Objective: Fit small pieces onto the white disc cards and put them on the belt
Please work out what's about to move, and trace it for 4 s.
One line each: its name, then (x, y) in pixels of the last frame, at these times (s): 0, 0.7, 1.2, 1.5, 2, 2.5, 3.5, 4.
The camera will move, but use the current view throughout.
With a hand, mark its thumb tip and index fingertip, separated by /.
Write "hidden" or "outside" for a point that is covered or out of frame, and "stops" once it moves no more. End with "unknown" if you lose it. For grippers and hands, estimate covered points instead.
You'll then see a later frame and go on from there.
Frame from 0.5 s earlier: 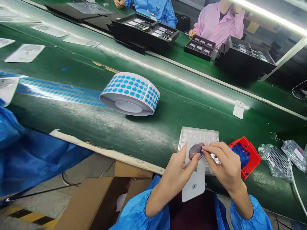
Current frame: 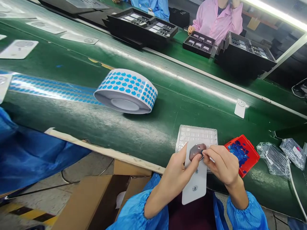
white card with grey disc: (195, 173) (195, 164) (176, 156) (178, 158) (185, 165) (187, 166) (194, 172) (194, 173)
left hand: (200, 153)/(201, 154) (191, 147)/(198, 144) (174, 140)/(176, 139) (177, 142)/(180, 139) (186, 147)/(189, 151) (188, 148)/(191, 151) (195, 155)/(194, 163) (196, 157)/(198, 161)
right hand: (206, 153)/(203, 154) (232, 153)/(233, 155) (245, 156)/(243, 153) (245, 156)/(247, 156) (211, 168)/(206, 163) (205, 164)/(202, 168) (206, 156)/(206, 156) (203, 158)/(202, 159)

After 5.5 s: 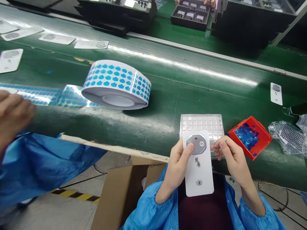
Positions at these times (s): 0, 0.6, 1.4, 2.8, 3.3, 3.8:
white card with grey disc: (198, 163) (197, 162) (188, 153) (252, 85) (256, 86) (262, 86)
left hand: (193, 142)/(198, 144) (193, 142)/(196, 147) (190, 135)/(187, 139) (175, 136)/(177, 126) (171, 137)/(178, 131) (160, 129)/(166, 120)
right hand: (220, 142)/(216, 152) (218, 143)/(213, 152) (199, 174)/(205, 176) (258, 82)/(258, 84) unknown

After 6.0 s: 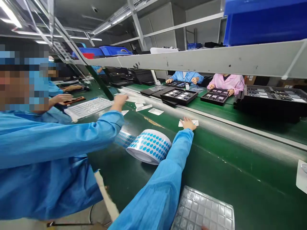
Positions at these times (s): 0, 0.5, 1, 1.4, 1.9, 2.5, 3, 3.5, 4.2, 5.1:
white card with grey disc: (189, 123) (195, 125) (216, 162) outside outside outside outside outside outside outside
left hand: (198, 124)/(194, 119) (197, 124)/(192, 122) (220, 159)/(221, 150) outside outside outside outside outside outside/(182, 219) outside/(184, 227)

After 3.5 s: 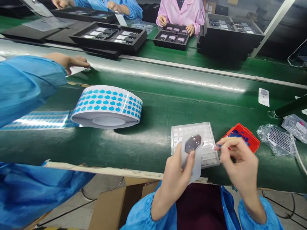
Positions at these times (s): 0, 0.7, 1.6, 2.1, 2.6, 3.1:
white card with grey disc: (192, 157) (175, 156) (177, 157) (177, 157) (183, 161) (186, 160)
left hand: (191, 150)/(193, 145) (176, 145)/(176, 142) (178, 146)/(179, 144) (178, 147)/(180, 144) (184, 151)/(186, 146) (187, 152)/(189, 149)
right hand: (222, 149)/(223, 153) (242, 142)/(242, 143) (195, 156)/(194, 157) (197, 155)/(196, 159) (196, 149)/(198, 149) (192, 147)/(197, 142)

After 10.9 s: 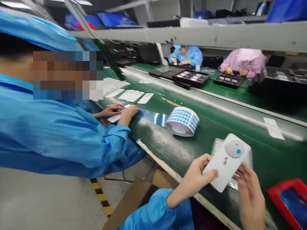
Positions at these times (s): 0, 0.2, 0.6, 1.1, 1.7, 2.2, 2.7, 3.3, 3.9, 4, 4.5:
white card with grey disc: (226, 162) (221, 190) (221, 206) (223, 205) (224, 198) (209, 183) (205, 182) (209, 187) (208, 190) stops
left hand: (220, 169)/(213, 166) (226, 187)/(221, 180) (226, 189)/(222, 193) (227, 190)/(221, 200) (227, 187)/(229, 184) (213, 171)/(209, 173) (209, 169)/(206, 171) (213, 173)/(209, 177) (213, 175)/(209, 178) stops

